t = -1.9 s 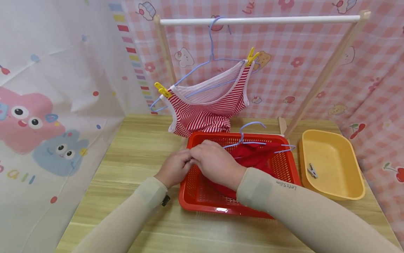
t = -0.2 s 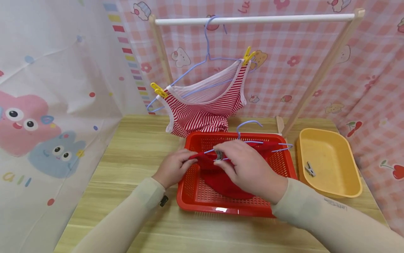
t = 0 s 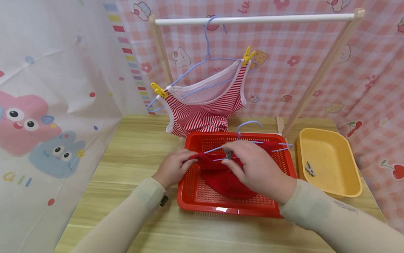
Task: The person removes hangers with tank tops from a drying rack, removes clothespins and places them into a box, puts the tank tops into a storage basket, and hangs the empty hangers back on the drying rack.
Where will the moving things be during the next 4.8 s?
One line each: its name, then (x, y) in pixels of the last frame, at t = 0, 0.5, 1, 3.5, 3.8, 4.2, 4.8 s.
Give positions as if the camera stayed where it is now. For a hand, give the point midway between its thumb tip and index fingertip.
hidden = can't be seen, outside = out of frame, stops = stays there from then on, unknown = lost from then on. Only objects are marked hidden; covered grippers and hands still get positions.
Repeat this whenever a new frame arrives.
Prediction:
gray clothespin: (228, 154) (251, 150) (284, 145) (321, 172) (321, 173) hidden hidden
red tank top: (229, 179) (234, 173) (237, 171) stops
right hand: (221, 155) (243, 152) (273, 147) (318, 163) (311, 151) (287, 137) (258, 143)

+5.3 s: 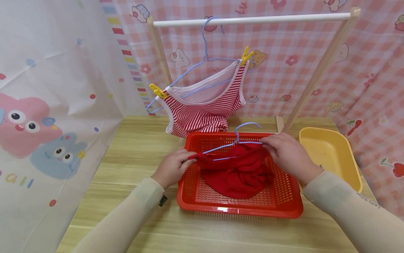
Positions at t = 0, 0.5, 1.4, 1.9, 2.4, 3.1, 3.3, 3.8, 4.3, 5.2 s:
blue wire hanger: (237, 142) (237, 142) (232, 138) (231, 138) (229, 138) (227, 138) (227, 137) (226, 136) (225, 135) (223, 132)
left hand: (197, 157) (196, 156) (192, 155) (187, 154) (184, 152) (183, 152) (183, 151) (182, 150) stops
right hand: (258, 143) (259, 143) (263, 145) (265, 146) (268, 148) (273, 149) (275, 149) (278, 148) (280, 147) (282, 149)

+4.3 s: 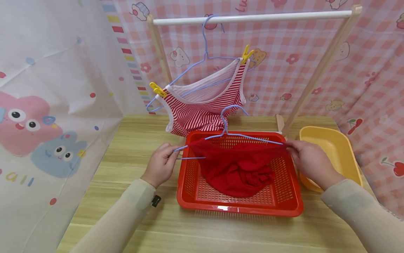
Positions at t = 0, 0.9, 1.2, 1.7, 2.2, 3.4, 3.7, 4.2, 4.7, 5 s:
blue wire hanger: (225, 134) (223, 131) (223, 129) (225, 131) (227, 133) (240, 140) (245, 142) (249, 142) (253, 140) (255, 139)
left hand: (182, 149) (180, 147) (182, 147) (182, 148) (183, 149) (193, 152) (196, 153) (201, 157) (206, 158) (205, 158)
right hand: (280, 146) (282, 148) (281, 150) (282, 150) (280, 146) (250, 142) (244, 142) (244, 143) (246, 141) (248, 142)

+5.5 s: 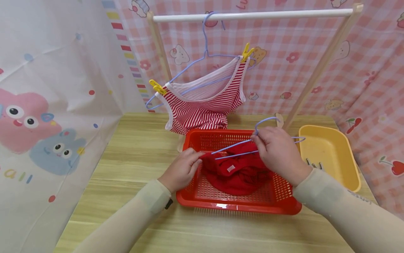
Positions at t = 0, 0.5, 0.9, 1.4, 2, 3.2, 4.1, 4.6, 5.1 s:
blue wire hanger: (256, 136) (260, 136) (264, 134) (270, 133) (274, 130) (269, 119) (266, 86) (286, 58) (292, 52)
right hand: (251, 140) (255, 138) (258, 136) (264, 134) (266, 131) (264, 122) (262, 88) (280, 58) (290, 50)

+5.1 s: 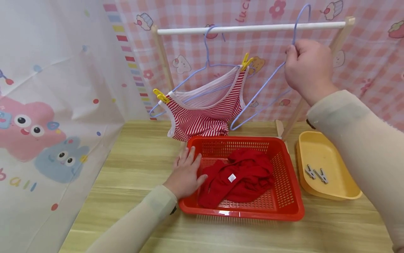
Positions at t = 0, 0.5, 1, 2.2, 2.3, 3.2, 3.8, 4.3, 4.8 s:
right hand: (287, 59) (286, 59) (283, 63) (283, 71) (282, 73) (281, 80) (276, 125) (272, 149) (272, 161)

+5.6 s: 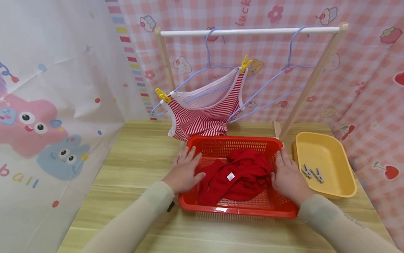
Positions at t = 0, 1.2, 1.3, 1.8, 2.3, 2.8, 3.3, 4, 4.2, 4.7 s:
red striped tank top pinned to a hanger: (205, 111) (205, 111) (205, 111) (205, 111) (203, 111) (202, 109) (201, 106) (202, 102) (203, 105) (200, 114)
left hand: (202, 161) (160, 106) (165, 105) (171, 107) (168, 103) (165, 102) (163, 100) (161, 97) (160, 100) (156, 114)

